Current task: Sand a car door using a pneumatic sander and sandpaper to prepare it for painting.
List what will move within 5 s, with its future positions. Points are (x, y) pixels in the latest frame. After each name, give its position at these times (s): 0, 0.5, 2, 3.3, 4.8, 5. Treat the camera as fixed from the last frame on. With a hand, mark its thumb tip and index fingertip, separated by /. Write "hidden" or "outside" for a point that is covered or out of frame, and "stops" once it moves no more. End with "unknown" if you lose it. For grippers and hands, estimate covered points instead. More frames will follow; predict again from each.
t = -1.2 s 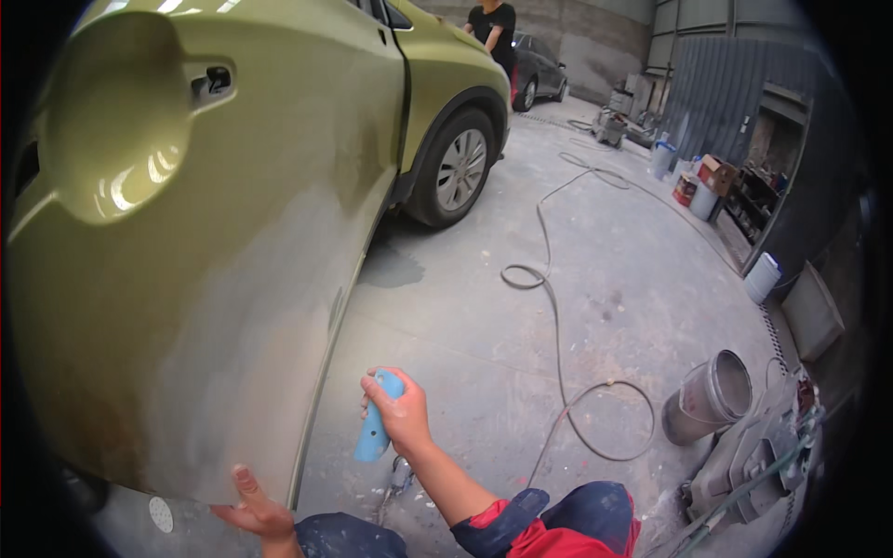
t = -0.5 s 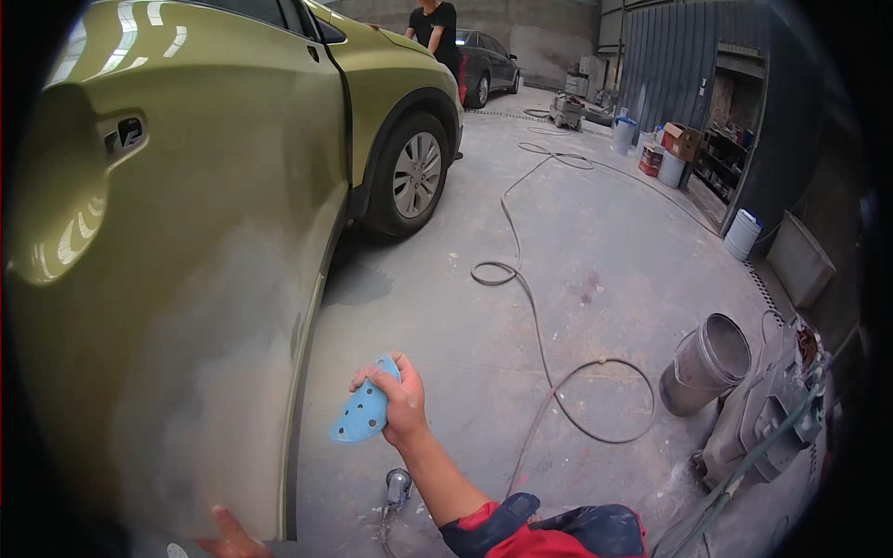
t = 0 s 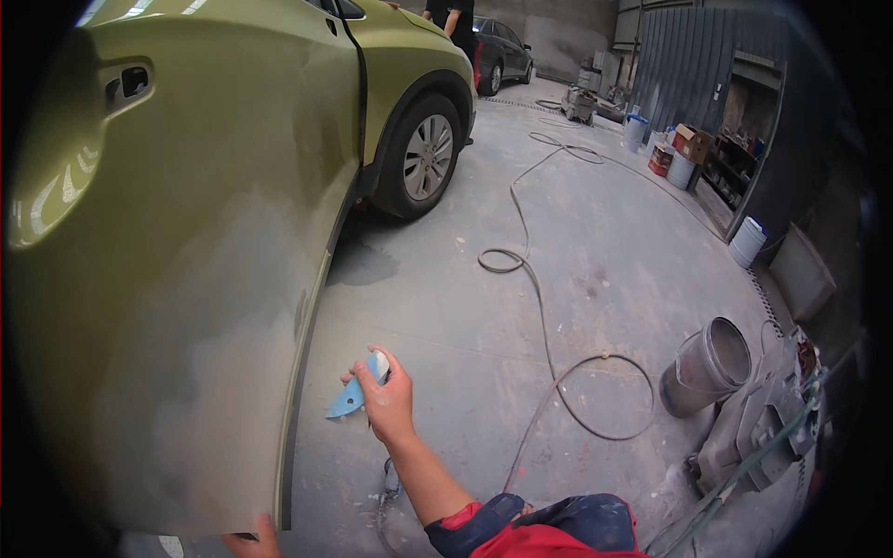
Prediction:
folded blue sandpaper disc: (354, 392) (344, 417) (307, 472) (284, 496) (291, 431) (287, 464)
left hand: (266, 513)/(228, 487) (267, 506)/(224, 480) (238, 500)/(215, 479) (223, 503)/(207, 471) (231, 530)/(213, 500) (233, 533)/(213, 504)
right hand: (359, 364)/(370, 352) (340, 391)/(341, 381) (301, 423)/(300, 423) (277, 447)/(286, 455) (294, 375)/(296, 383) (286, 406)/(288, 412)

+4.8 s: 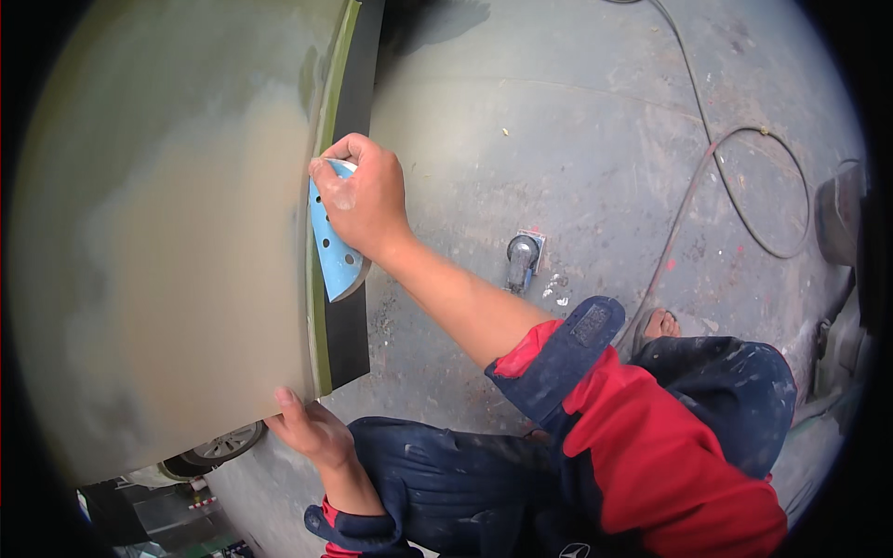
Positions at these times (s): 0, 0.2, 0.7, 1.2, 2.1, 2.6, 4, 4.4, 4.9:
folded blue sandpaper disc: (333, 237) (327, 285) (333, 223) (319, 210) (321, 221) (318, 128) (360, 240) (326, 304) (331, 305)
left hand: (272, 393)/(262, 358) (273, 397)/(261, 363) (294, 415)/(271, 387) (311, 429)/(288, 409) (324, 449)/(303, 428) (329, 452)/(307, 431) (311, 457)/(300, 429) (316, 462)/(292, 435) (317, 460)/(300, 433)
right hand: (317, 161)/(328, 171) (308, 206)/(319, 214) (316, 145)/(326, 156) (305, 133)/(315, 142) (296, 134)/(309, 143) (311, 62)/(316, 74) (378, 166)/(369, 173) (307, 228)/(312, 235) (313, 236)/(324, 241)

